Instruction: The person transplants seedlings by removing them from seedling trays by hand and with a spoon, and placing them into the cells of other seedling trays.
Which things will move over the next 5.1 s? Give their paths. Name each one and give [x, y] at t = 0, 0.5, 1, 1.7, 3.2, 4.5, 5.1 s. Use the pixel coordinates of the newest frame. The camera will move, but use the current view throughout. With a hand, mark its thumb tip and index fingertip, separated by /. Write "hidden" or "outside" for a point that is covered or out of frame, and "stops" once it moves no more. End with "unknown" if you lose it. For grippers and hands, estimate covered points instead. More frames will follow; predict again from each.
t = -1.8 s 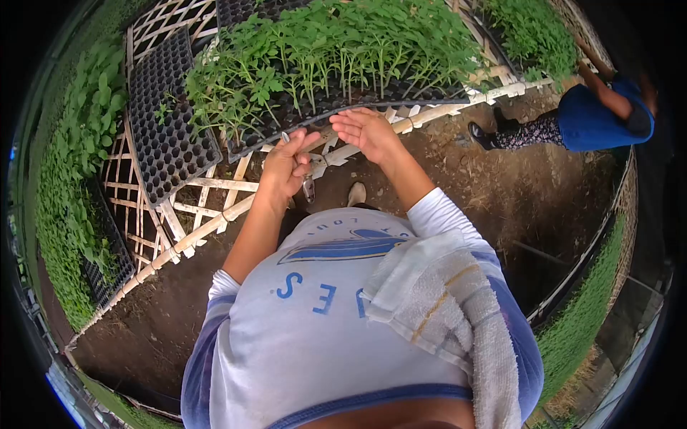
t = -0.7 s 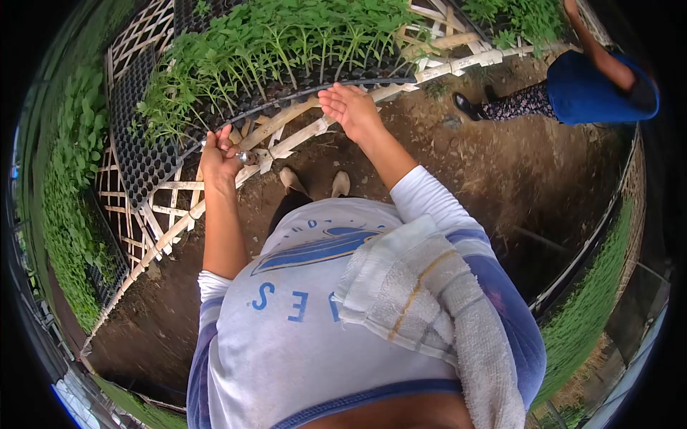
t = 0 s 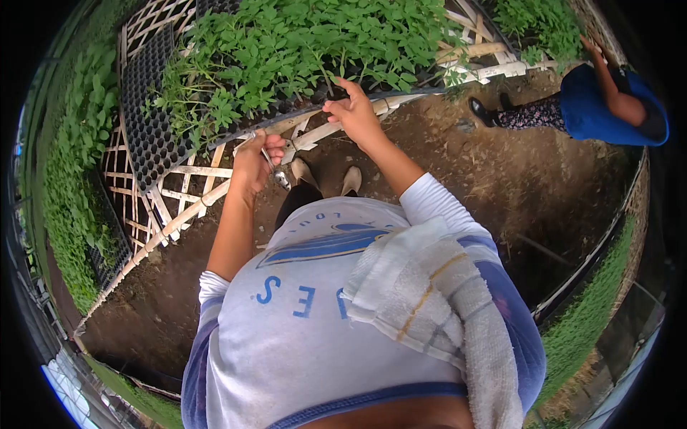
metal spoon: [274, 168] hidden hidden [307, 55] [306, 69] hidden hidden
left hand: [257, 133]/[271, 135] [309, 46]/[309, 43] [323, 46]/[324, 44] [310, 47]/[311, 51] [299, 47]/[300, 53] [294, 51]/[295, 50] [293, 45]/[291, 43]
right hand: [329, 103]/[333, 84] [333, 98]/[319, 75] [341, 83]/[341, 59] [335, 78]/[340, 60] [323, 74]/[325, 65] [371, 124]/[368, 122] [345, 112]/[349, 100]

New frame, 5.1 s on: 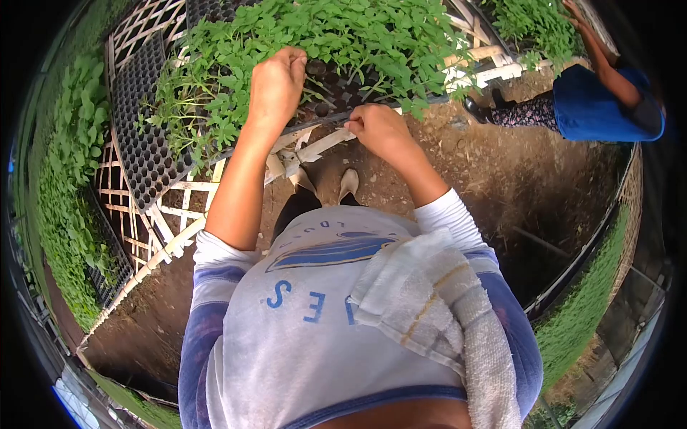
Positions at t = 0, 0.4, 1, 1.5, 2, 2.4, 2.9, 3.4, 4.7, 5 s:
black tray full of leafy seedlings: [306, 62] [306, 62] [306, 62] [306, 62] [306, 62] [306, 62] [312, 56] [310, 51] [313, 49] [305, 55]
metal spoon: hidden [347, 75] [359, 87] [365, 94] hidden hidden hidden [394, 82] [414, 71] hidden
left hand: [302, 58]/[299, 56] [339, 62]/[337, 58] [379, 61]/[378, 61] [369, 63]/[367, 65] [364, 95]/[362, 91] [388, 120]/[390, 114] [413, 86]/[411, 82] [403, 71]/[399, 73] [419, 67]/[416, 68] [418, 126]/[421, 121]
right hand: [355, 127]/[358, 113] [345, 123]/[354, 90] [370, 118]/[374, 103] [366, 119]/[372, 100] [369, 123]/[369, 102] [403, 132]/[406, 121] [404, 104]/[398, 111] [405, 103]/[399, 110] [423, 102]/[420, 107] [414, 124]/[411, 119]

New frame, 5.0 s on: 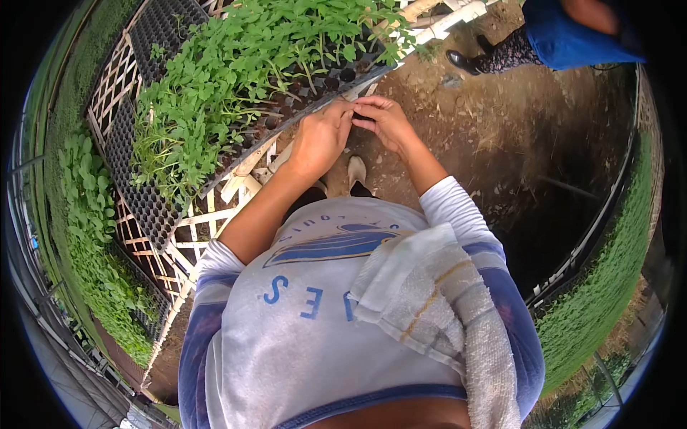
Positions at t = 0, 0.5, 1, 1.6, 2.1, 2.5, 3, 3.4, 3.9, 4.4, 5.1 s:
metal spoon: hidden hidden hidden hidden hidden hidden hidden hidden hidden [215, 141] [152, 207]
left hand: [346, 113]/[348, 105] [291, 72]/[293, 66] [296, 43]/[298, 39] [297, 35]/[296, 35] [291, 38]/[293, 39] [280, 41]/[285, 42] [282, 54]/[285, 54] [286, 70]/[287, 66] [280, 66]/[284, 64] [156, 188]/[161, 178] [134, 194]/[128, 190]
right hand: [358, 106]/[355, 102] [319, 99]/[317, 86] [327, 91]/[319, 71] [327, 84]/[317, 67] [328, 84]/[316, 63] [320, 85]/[311, 61] [313, 83]/[314, 70] [317, 82]/[321, 71] [350, 135]/[349, 131] [432, 188]/[435, 183] [374, 48]/[379, 52]

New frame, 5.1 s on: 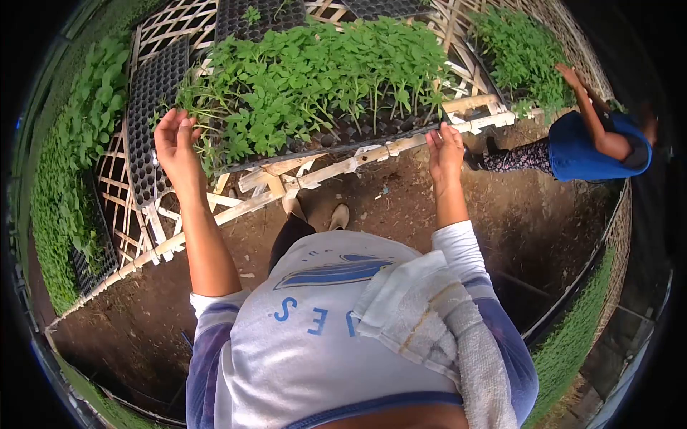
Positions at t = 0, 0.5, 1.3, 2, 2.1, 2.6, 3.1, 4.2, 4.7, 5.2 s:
black tray full of leafy seedlings: [320, 91] [314, 92] [317, 92] [286, 92] [286, 92] [286, 92] [304, 99] [319, 104] [306, 94] [306, 94]
metal spoon: [157, 157] [156, 162] [155, 170] stops
mostly empty black cell tray: [153, 118] [153, 118] [153, 118] [153, 118] [153, 118] [153, 118] [153, 118] [153, 118] [153, 118] [150, 134]
small green seedling: hidden hidden [415, 75] [109, 131] [114, 128] [164, 117] [148, 90] stops
left hand: [188, 123]/[180, 116] [435, 115]/[436, 107] [424, 82]/[425, 84] [117, 127]/[119, 129] [124, 126]/[126, 127] [152, 121]/[157, 115] [167, 155]/[172, 158] [248, 165]/[258, 166] [250, 177]/[254, 177] [124, 210]/[120, 209]
right hand: [444, 124]/[445, 128] [444, 123]/[451, 126] [444, 135]/[449, 134] [410, 169]/[412, 168] [395, 169]/[397, 168] [357, 178]/[362, 176] [335, 143]/[335, 148] [335, 138]/[341, 121] [359, 139]/[363, 132] [297, 177]/[300, 170]

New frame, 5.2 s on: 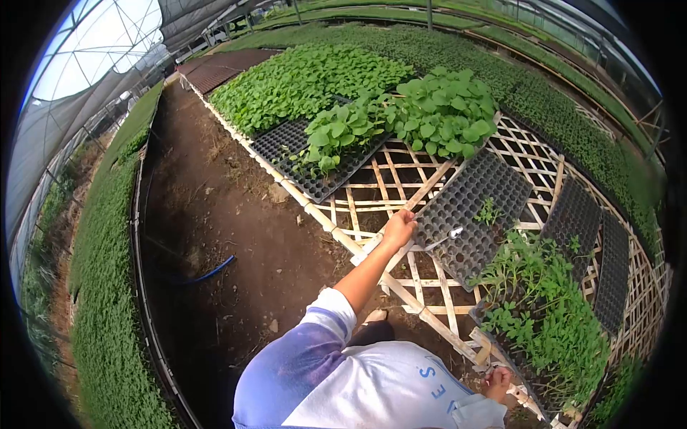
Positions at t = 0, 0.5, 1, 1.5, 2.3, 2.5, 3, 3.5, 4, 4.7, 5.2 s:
metal spoon: [444, 239] [444, 239] [444, 239] [444, 239] [465, 204] [463, 204] [482, 208] [494, 236] [504, 262] [487, 218] [486, 217]
mostly empty black cell tray: [472, 218] [478, 213] [485, 194] stops
left hand: [414, 225]/[411, 218] [434, 200]/[434, 196] [452, 173]/[453, 167] [476, 301]/[480, 300] [458, 213]/[457, 204] [453, 206]/[452, 202] [486, 213]/[485, 212] [516, 278]/[517, 276] [503, 256]/[503, 258] [470, 207]/[471, 208] [464, 313]/[465, 314]
right hand: [498, 370]/[502, 367] [450, 264]/[458, 273] [458, 291]/[458, 286] [510, 368]/[510, 367] [507, 281]/[511, 274] [507, 295]/[518, 282] [511, 298]/[522, 288] [511, 302]/[519, 295] [513, 302]/[520, 295] [511, 304]/[516, 296] [612, 301]/[617, 294]

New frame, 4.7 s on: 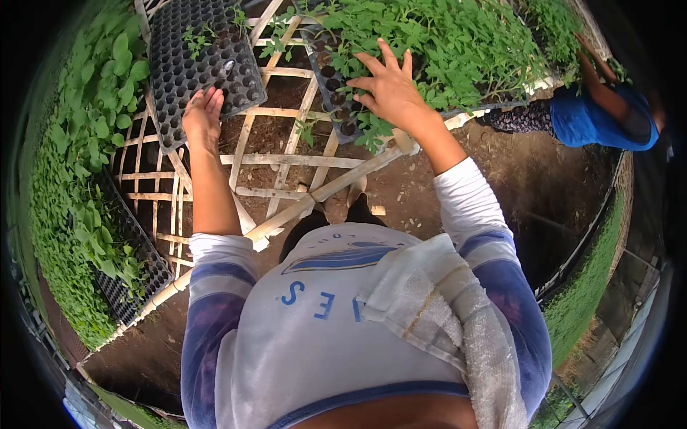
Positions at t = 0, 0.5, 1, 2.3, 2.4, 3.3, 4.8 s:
black tray full of leafy seedlings: [429, 64] [429, 64] [398, 52] [275, 170] [279, 168] [279, 183] [274, 187]
left hand: [199, 96]/[203, 92] [339, 164]/[340, 162] [430, 125]/[426, 117] [226, 66]/[231, 50] [234, 68]/[241, 51] [304, 292]/[306, 283] [307, 235]/[314, 233]
right hand: [362, 97]/[354, 83] outside [426, 2]/[417, 3] [300, 224]/[310, 226] [298, 224]/[307, 226] [407, 156]/[419, 139] [368, 171]/[362, 161]

